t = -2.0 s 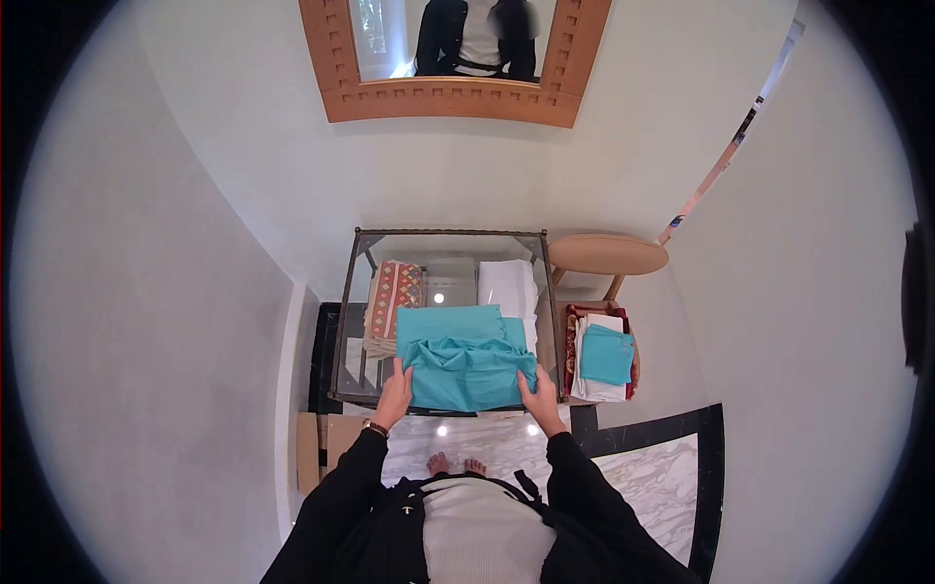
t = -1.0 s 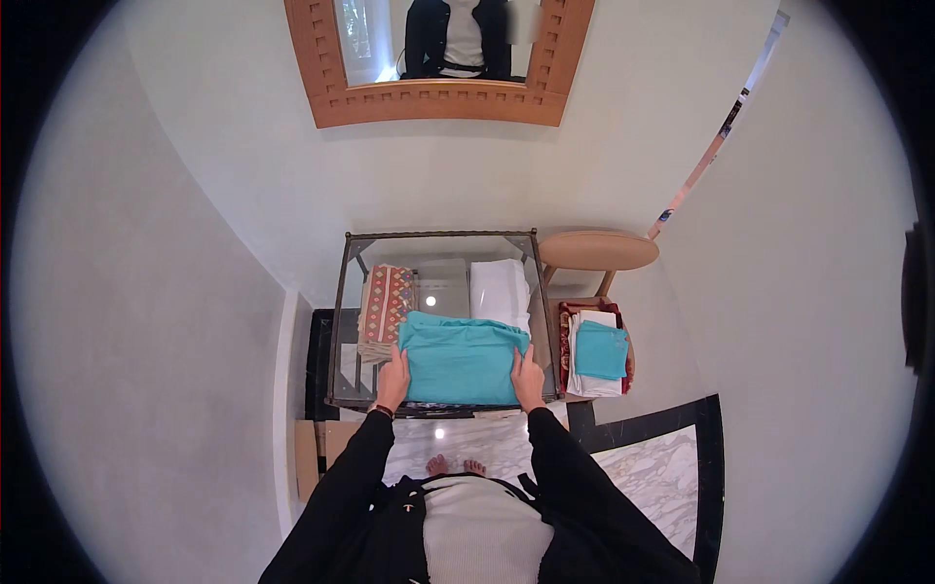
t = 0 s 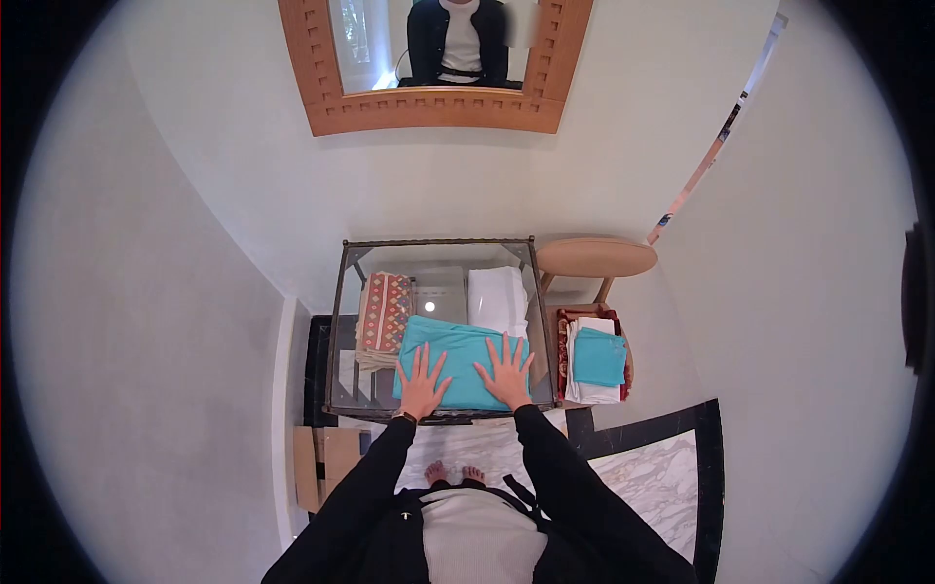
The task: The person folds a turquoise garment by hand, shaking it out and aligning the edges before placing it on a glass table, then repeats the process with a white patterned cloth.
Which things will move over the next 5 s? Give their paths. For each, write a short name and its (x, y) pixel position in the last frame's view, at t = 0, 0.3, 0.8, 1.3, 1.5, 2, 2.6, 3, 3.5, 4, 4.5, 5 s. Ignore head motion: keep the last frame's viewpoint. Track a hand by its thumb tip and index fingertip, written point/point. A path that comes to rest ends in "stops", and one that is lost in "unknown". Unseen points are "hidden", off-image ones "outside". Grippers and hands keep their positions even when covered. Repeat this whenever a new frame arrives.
plain turquoise cloth: (460, 364) (462, 364) (484, 344) (492, 336) (493, 323) (508, 285) stops
left hand: (450, 380)/(445, 353) (464, 412)/(472, 381) (449, 361)/(474, 355) (449, 365)/(458, 333) (450, 380)/(453, 353) (451, 386)/(452, 359) (449, 383)/(449, 357) (450, 382)/(450, 356) (449, 381)/(449, 354) (451, 381)/(454, 354) stops
right hand: (478, 366)/(491, 339) (489, 371)/(496, 341) (506, 381)/(531, 360) (471, 398)/(474, 371) (472, 376)/(475, 350) (485, 328)/(489, 304) (463, 434)/(472, 401) (471, 437)/(471, 404) (478, 428)/(473, 403) (469, 432)/(474, 398) (600, 375)/(601, 369) (605, 368)/(600, 376)

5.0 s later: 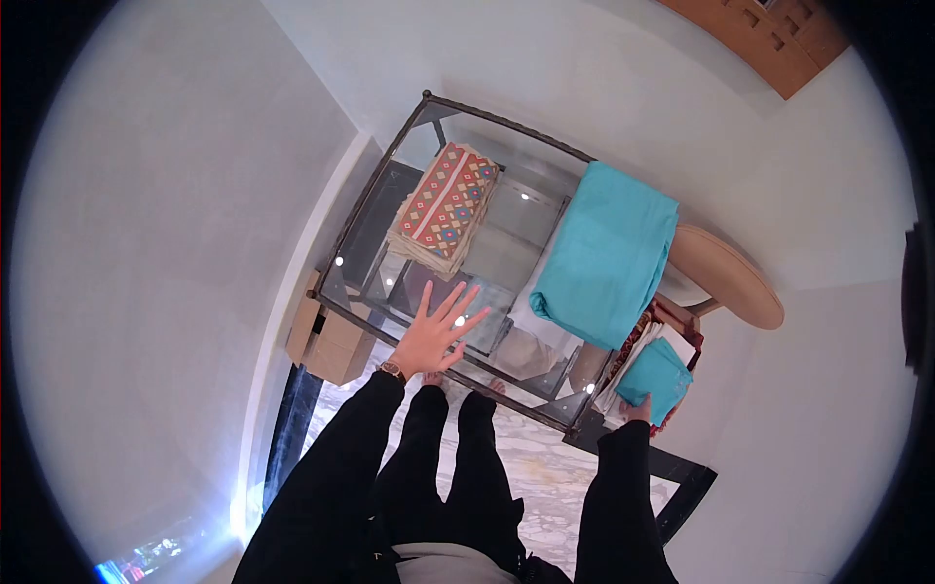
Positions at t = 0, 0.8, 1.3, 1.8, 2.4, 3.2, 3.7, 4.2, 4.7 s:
embroidered turquoise garment: (656, 380) (684, 383) (679, 386) (559, 406) (469, 445) (406, 429) (365, 420) (386, 438) (456, 384)
right hand: (649, 391)/(638, 394) (687, 405)/(682, 400) (695, 436)/(690, 413) (586, 431)/(607, 424) (481, 470)/(503, 451) (389, 477)/(426, 447) (398, 478)/(417, 449) (491, 484)/(516, 465) (545, 415)/(553, 397)

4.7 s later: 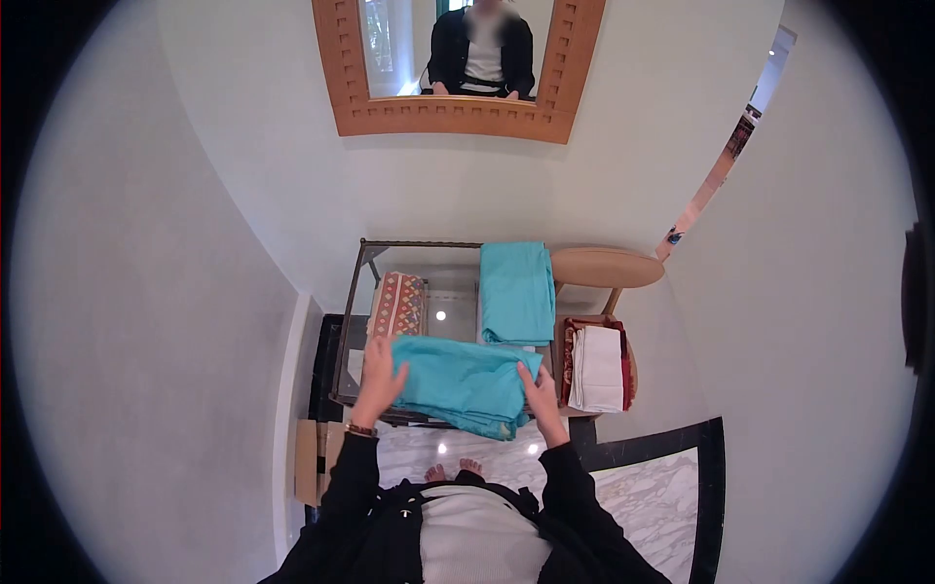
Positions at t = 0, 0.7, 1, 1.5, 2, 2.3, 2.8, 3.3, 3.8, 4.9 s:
embroidered turquoise garment: (460, 383) (449, 380) (457, 390) (472, 399) (483, 387) (485, 378) (450, 393) (450, 417) (455, 410) (477, 410)
left hand: (406, 365)/(394, 336) (444, 378)/(448, 373) (414, 350)/(416, 344) (468, 405)/(455, 381) (447, 383)/(444, 390) (459, 387)/(457, 391) (413, 389)/(428, 379) (384, 416)/(389, 435) (395, 415)/(399, 408) (429, 411)/(428, 390)
right hand: (519, 367)/(519, 363) (471, 416)/(481, 380) (491, 410)/(493, 380) (501, 404)/(491, 392) (528, 384)/(542, 361) (465, 439)/(475, 393) (495, 420)/(501, 402) (482, 407)/(478, 385) (537, 381)/(539, 369) (560, 406)/(551, 396)

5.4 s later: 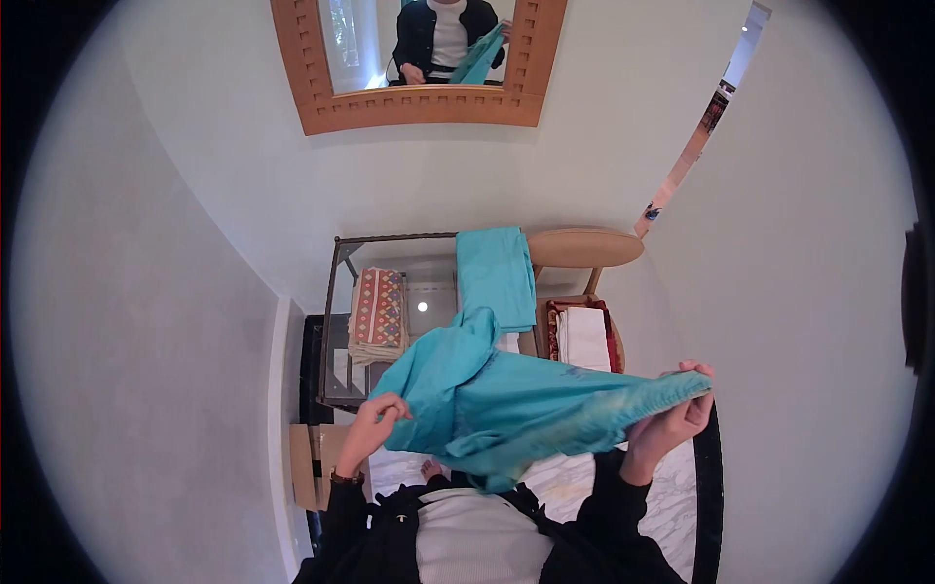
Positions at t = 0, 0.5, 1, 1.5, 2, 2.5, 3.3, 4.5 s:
embroidered turquoise garment: (504, 401) (451, 399) (481, 399) (476, 414) (419, 502) outside outside (479, 573)
left hand: (398, 410)/(402, 417) (546, 440)/(549, 403) (438, 419)/(445, 404) (336, 424)/(336, 411) (184, 428)/(176, 419) (115, 524)/(105, 512) (138, 581)/(126, 568) (146, 488)/(147, 483)
right hand: (686, 377)/(682, 370) (556, 410)/(538, 396) (684, 353)/(682, 332) (783, 399)/(789, 375) (807, 516)/(829, 516) (781, 505)/(807, 502) (786, 544)/(806, 535) (776, 395)/(777, 384)

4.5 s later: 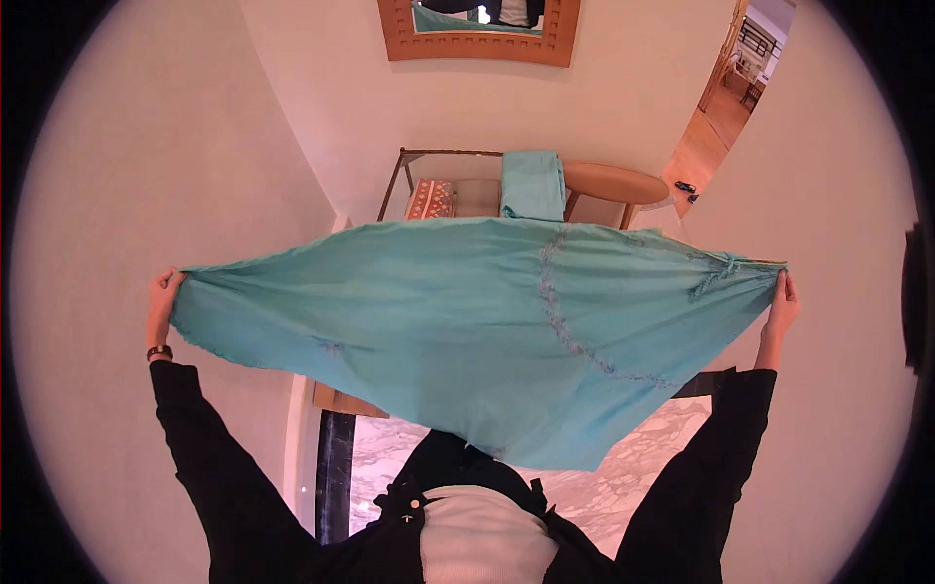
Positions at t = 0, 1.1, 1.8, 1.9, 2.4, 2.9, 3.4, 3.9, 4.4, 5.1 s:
embroidered turquoise garment: (482, 328) (538, 386) (521, 395) (521, 393) (514, 377) (563, 384) (555, 344) (505, 292) (514, 283) (488, 281)
left hand: (182, 277)/(184, 277) (550, 423)/(573, 393) (521, 375)/(512, 364) (521, 376)/(513, 363) (524, 394)/(511, 380) (435, 466)/(418, 440) (359, 364)/(349, 352) (268, 240)/(269, 226) (250, 229)/(245, 225) (143, 319)/(164, 291)
right hand: (782, 273)/(784, 270) (587, 350)/(584, 333) (555, 373)/(553, 365) (552, 377)/(550, 367) (556, 382)/(565, 368) (740, 316)/(744, 301) (810, 308)/(806, 298) (803, 280)/(806, 265) (808, 262)/(807, 249) (778, 209)/(770, 195)

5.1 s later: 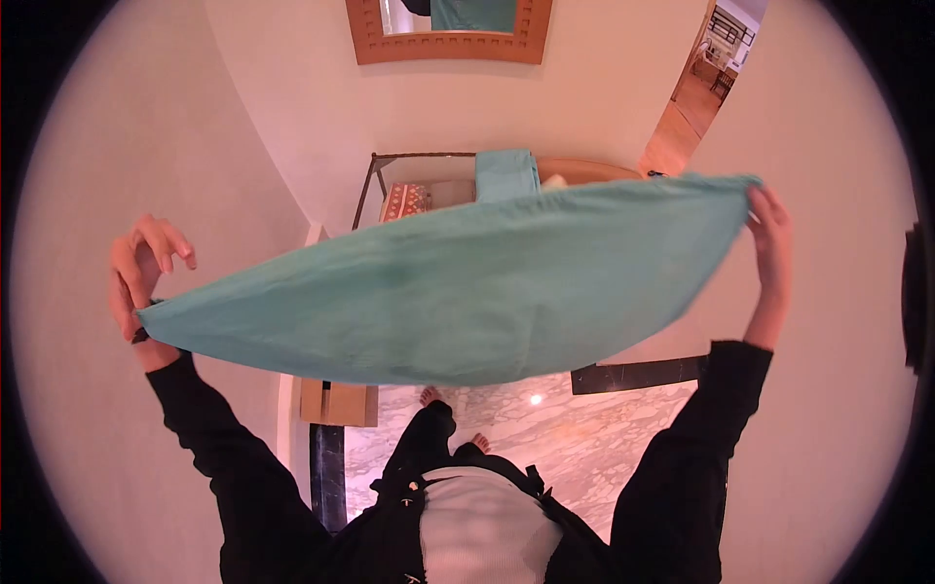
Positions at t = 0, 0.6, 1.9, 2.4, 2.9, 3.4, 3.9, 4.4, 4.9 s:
embroidered turquoise garment: (475, 285) (537, 363) (504, 292) (504, 285) (583, 303) (597, 316) (554, 339) (507, 382) (521, 389)
left hand: (125, 346)/(143, 316) outside (282, 357)/(270, 346) (291, 334)/(311, 311) (421, 469)/(444, 482) (501, 528)/(528, 544) (566, 333)/(570, 303) (569, 300)/(565, 263) (590, 325)/(565, 301)
right hand: (757, 194)/(748, 181) (651, 135)/(648, 132) (728, 149)/(726, 145) (730, 161)/(721, 157) (722, 151)/(715, 149) (698, 138)/(694, 136) (620, 180)/(613, 166) (586, 289)/(566, 258) (594, 318)/(589, 290)

